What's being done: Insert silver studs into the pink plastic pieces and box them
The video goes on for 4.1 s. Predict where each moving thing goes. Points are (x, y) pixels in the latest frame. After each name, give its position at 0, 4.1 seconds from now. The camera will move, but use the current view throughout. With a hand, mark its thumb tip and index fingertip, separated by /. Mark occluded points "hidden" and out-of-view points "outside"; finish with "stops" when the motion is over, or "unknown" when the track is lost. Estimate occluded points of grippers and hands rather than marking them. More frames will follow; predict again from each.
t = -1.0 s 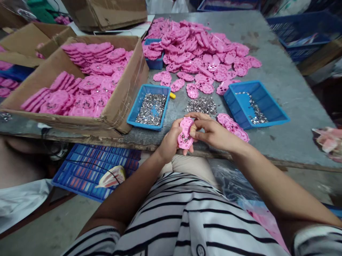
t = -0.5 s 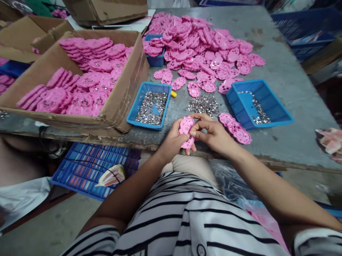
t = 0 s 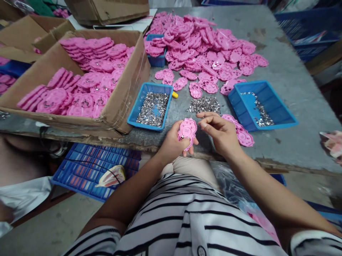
left hand: (192, 141)/(191, 125) (180, 115)/(199, 126)
right hand: (199, 124)/(199, 127) (195, 132)/(186, 127)

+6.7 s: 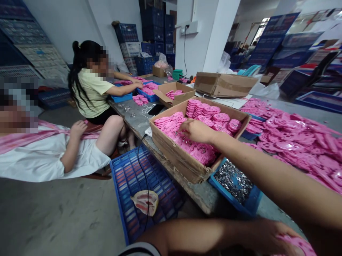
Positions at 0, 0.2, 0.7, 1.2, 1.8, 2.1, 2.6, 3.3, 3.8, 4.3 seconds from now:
pink plastic piece: (298, 245) (293, 246) (296, 251) (306, 255) (298, 251) (296, 244) (288, 237) (286, 238) (306, 242) outside
left hand: outside (311, 255)/(300, 243) outside/(301, 246) outside/(304, 248) outside/(300, 249) outside/(296, 242) outside/(290, 233) outside/(290, 240) outside/(302, 223) outside/(313, 245)
right hand: (184, 132)/(180, 133) (213, 136)/(206, 135) outside outside outside outside outside outside outside outside

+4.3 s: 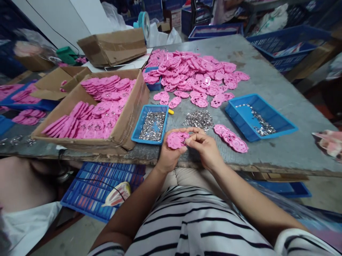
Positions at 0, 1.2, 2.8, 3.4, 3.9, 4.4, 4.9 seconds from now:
left hand: (189, 149)/(178, 132) (187, 143)/(178, 128) (181, 142)/(182, 133) (181, 143)/(181, 132) (182, 142)/(180, 134) (185, 139)/(177, 135) (185, 138)/(176, 135)
right hand: (184, 140)/(188, 144) (188, 136)/(193, 136) (159, 126)/(156, 127) (156, 123)/(154, 127) (156, 120)/(155, 123) (183, 137)/(187, 139) (184, 137)/(183, 140)

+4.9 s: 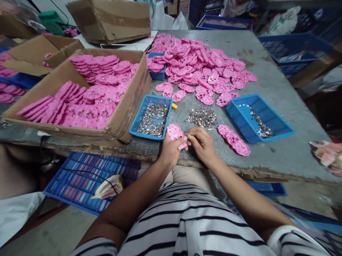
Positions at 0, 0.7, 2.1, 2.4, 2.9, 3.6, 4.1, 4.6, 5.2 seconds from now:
left hand: (191, 137)/(180, 131) (192, 136)/(182, 132) (197, 138)/(183, 132) (198, 138)/(183, 131) (195, 137)/(182, 131) (176, 128)/(183, 124) (175, 129)/(182, 122) (177, 128)/(183, 125) (186, 140)/(181, 125)
right hand: (188, 135)/(186, 138) (190, 135)/(190, 139) (190, 138)/(196, 140) (189, 137)/(193, 140) (190, 136)/(195, 140) (185, 137)/(188, 142) (184, 137)/(187, 141) (185, 136)/(188, 141) (188, 136)/(188, 138)

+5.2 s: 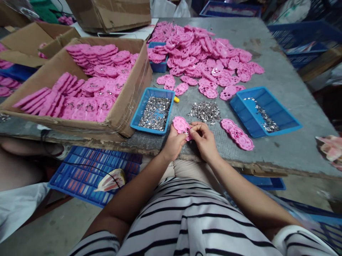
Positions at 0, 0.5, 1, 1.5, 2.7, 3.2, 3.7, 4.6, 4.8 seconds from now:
pink plastic piece: (182, 127) (184, 130) (182, 134) (185, 132) (181, 129) (184, 131) stops
left hand: (189, 135)/(183, 119) (190, 137)/(185, 122) (195, 138)/(189, 124) (195, 137)/(188, 119) (194, 132)/(182, 125) (179, 119)/(184, 122) (181, 119)/(188, 122) (192, 139)/(188, 125) (192, 140)/(189, 126)
right hand: (190, 130)/(191, 132) (192, 119)/(190, 119) (159, 118)/(156, 121) (158, 114)/(154, 117) (192, 130)/(195, 134) (188, 130)/(190, 136) (188, 132)/(189, 136) (192, 125)/(194, 130) (191, 121)/(195, 125)

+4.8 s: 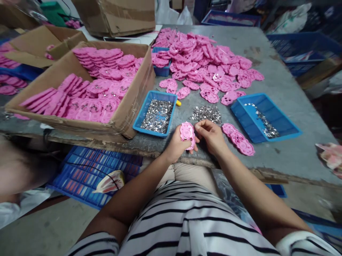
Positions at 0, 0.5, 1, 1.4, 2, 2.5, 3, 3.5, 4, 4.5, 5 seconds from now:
left hand: (194, 144)/(191, 129) (194, 144)/(191, 129) (194, 145)/(193, 132) (196, 145)/(192, 132) (197, 145)/(193, 131) (197, 145)/(193, 132) (197, 144)/(193, 132) (197, 143)/(192, 131) (200, 139)/(190, 129) (197, 139)/(188, 129) (194, 132)/(188, 127)
right hand: (194, 125)/(197, 129) (161, 113)/(160, 115) (255, 111)/(252, 114) (247, 114)/(241, 115) (217, 129)/(213, 130) (258, 125)/(252, 123) (247, 121)/(246, 123) (248, 117)/(249, 116) (196, 138)/(196, 138) (196, 139)/(193, 136) (201, 140)/(200, 142)

